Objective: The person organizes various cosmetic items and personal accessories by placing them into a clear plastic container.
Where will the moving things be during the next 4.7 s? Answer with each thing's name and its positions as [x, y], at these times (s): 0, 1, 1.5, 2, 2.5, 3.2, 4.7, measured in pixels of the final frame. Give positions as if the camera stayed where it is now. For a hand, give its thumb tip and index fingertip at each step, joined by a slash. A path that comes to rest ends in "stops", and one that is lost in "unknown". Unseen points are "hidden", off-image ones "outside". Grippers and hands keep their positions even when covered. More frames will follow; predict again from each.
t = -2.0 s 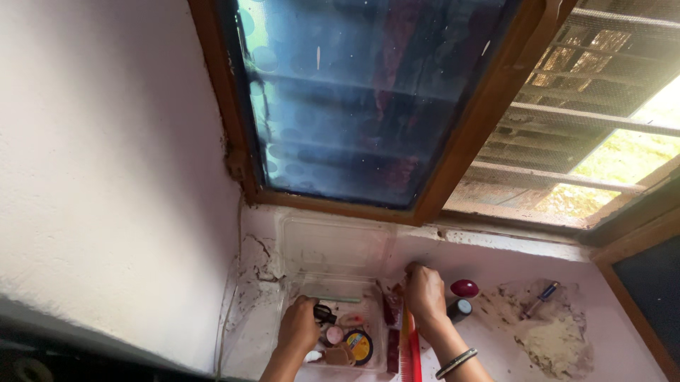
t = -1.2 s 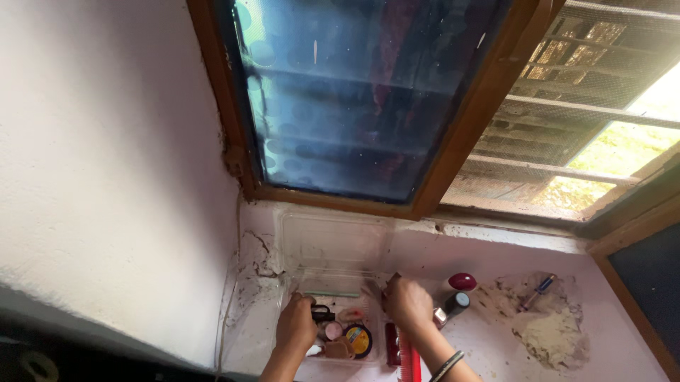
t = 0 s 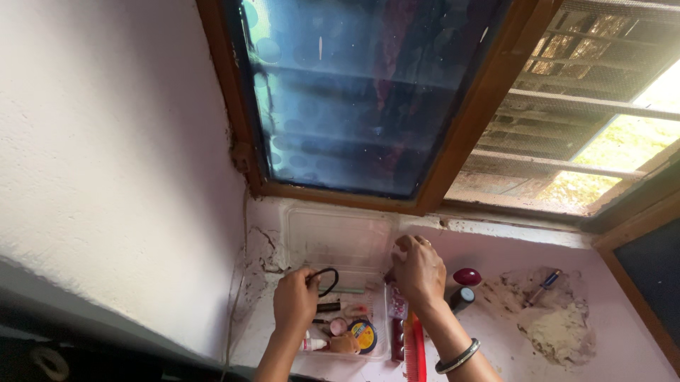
black hair tie: [324, 281] [393, 300] [395, 299] [397, 298] [397, 298] hidden hidden
small pink and orange accessory: [357, 311] [354, 312] [361, 294] [396, 270] hidden hidden hidden
tan makeup sponge: [343, 344] [343, 344] [343, 344] [343, 344] [351, 334] [361, 289] hidden
round jar with yellow and blue lid: [362, 335] [362, 335] [362, 335] [362, 335] [362, 335] [362, 335] [367, 286]
left hand: [318, 275]/[316, 275] [342, 313]/[350, 306] [349, 307]/[357, 300] [336, 285]/[340, 281] [350, 346]/[354, 332] [358, 280]/[356, 279] [376, 302]/[360, 275]
right hand: [394, 255]/[398, 243] [391, 284]/[385, 278] [374, 289]/[369, 277] [398, 265]/[405, 257] [386, 280]/[379, 268] [362, 296]/[368, 279] [372, 280]/[376, 271]

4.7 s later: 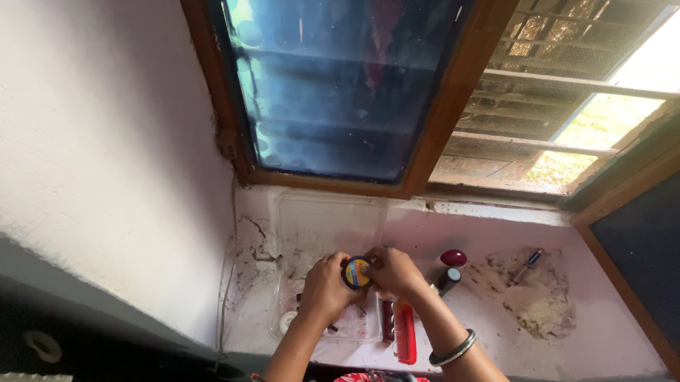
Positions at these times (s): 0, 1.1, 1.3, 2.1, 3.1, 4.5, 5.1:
round jar with yellow and blue lid: [357, 273] [391, 285] [387, 283] hidden [387, 273] stops
small round pink pot: hidden [337, 314] [334, 313] [345, 276] [384, 291] hidden hidden
black cosmetic tube: [300, 298] [300, 298] [300, 298] hidden [317, 294] [366, 259] [414, 243]
left hand: [366, 288]/[350, 263] [335, 313]/[329, 302] [332, 315]/[326, 305] [348, 290]/[339, 273] [305, 302]/[313, 292] [338, 267]/[340, 261] [318, 292]/[322, 286]
right hand: [362, 268]/[366, 260] [395, 277]/[398, 271] [395, 277]/[394, 272] [354, 265]/[356, 253] [389, 288]/[386, 278] [370, 266]/[370, 256] [415, 243]/[415, 237]

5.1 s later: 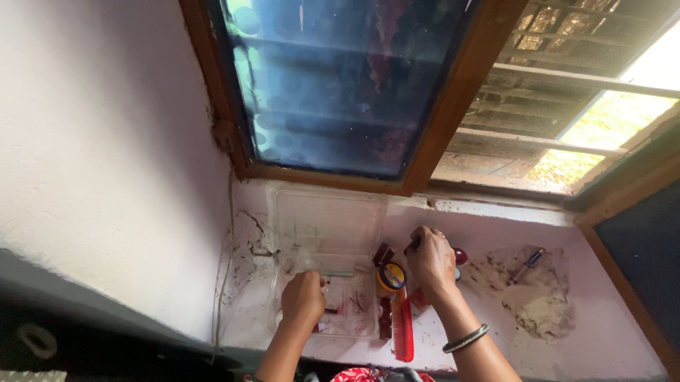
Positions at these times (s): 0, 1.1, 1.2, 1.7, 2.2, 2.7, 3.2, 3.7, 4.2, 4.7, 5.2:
black cosmetic tube: [414, 243] hidden hidden [416, 272] stops
thin dark cosmetic pencil: [330, 311] [330, 272] [332, 267] [328, 274] [330, 277] hidden hidden hidden hidden hidden hidden
left hand: [314, 290]/[319, 284] [321, 283]/[328, 281] [325, 277]/[328, 275] [332, 274]/[332, 272] [331, 274]/[330, 267] [303, 292]/[308, 288] [301, 295]/[304, 297] [309, 302]/[310, 300] [334, 276]/[332, 272] [305, 298]/[308, 287] [309, 302]/[306, 286]
right hand: [414, 243]/[414, 237] [405, 241]/[406, 231] [397, 228]/[397, 221] [343, 272]/[337, 268] [347, 281]/[342, 274] [410, 256]/[405, 250] [412, 264]/[409, 263] [403, 251]/[403, 245] [339, 277]/[340, 268] [402, 251]/[403, 252] [399, 261]/[399, 250]

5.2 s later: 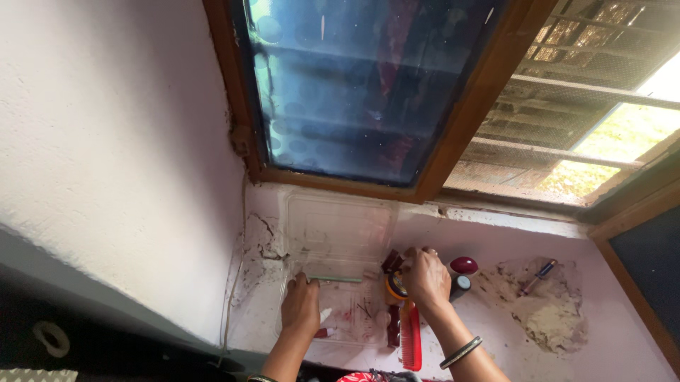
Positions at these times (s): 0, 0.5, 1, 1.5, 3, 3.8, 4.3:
small clear plastic bag: hidden [341, 272] [355, 262] [367, 257] [365, 280] [351, 294] [346, 280]
left hand: [317, 305]/[314, 289] [330, 275]/[326, 276] [320, 279]/[320, 278] [307, 297]/[313, 293] [313, 307]/[316, 298] [346, 275]/[347, 274] [345, 270]/[338, 270]
right hand: [408, 265]/[407, 254] [358, 266]/[364, 253] [362, 261]/[368, 262] [374, 257]/[387, 258] [380, 275]/[375, 269] [352, 282]/[354, 278] [346, 283]/[348, 285]

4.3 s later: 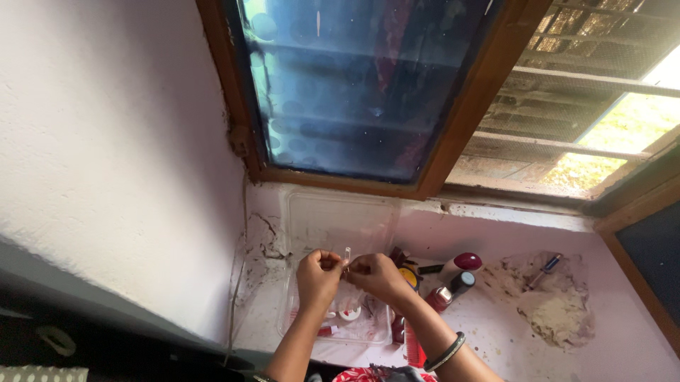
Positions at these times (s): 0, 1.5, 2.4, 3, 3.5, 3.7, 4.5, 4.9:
small clear plastic bag: [347, 271] [320, 266] [363, 252] [355, 258] [350, 273] [348, 267] [313, 257] [324, 258]
thin mint green stick: [337, 274] [337, 274] [337, 274] [332, 293] [329, 276] [328, 273] [407, 232] hidden
left hand: [345, 261]/[339, 261] [315, 262]/[307, 259] [312, 291]/[322, 271] [311, 291]/[313, 287] [318, 275]/[327, 269] [325, 276]/[334, 265] [308, 252]/[302, 255] [320, 256]/[316, 257]
right hand: [347, 274]/[349, 276] [409, 244]/[410, 242] [372, 255]/[377, 251] [367, 262]/[374, 259] [365, 273]/[366, 268] [361, 268]/[365, 270] [433, 222]/[436, 227] [404, 244]/[405, 242]

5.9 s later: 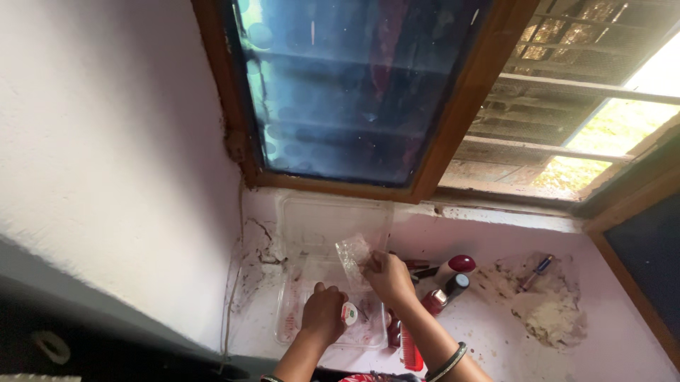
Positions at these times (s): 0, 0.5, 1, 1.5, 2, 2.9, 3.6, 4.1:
small clear plastic bag: [355, 260] [359, 264] [332, 255] [321, 278] [337, 300] [347, 259] [343, 287] [341, 304]
small round white jar: [348, 313] [342, 262] [351, 265] [416, 262] [404, 265] hidden [402, 268] [402, 268]
small white bottle with pointed cap: [326, 314] [326, 314] [326, 314] [326, 314] [344, 298] [374, 272] [434, 226] [435, 209]
left hand: [339, 321]/[346, 303] [349, 270]/[339, 268] [359, 276]/[343, 262] [330, 285]/[323, 269] [322, 315]/[330, 282] [355, 282]/[341, 245] [331, 314]/[324, 307] [329, 311]/[332, 290]
right hand: [363, 269]/[375, 270] [365, 273]/[372, 248] [357, 261]/[358, 268] [419, 262]/[425, 262] [410, 262]/[412, 259] [366, 280]/[367, 268] [421, 223]/[432, 218] [432, 210]/[441, 206]

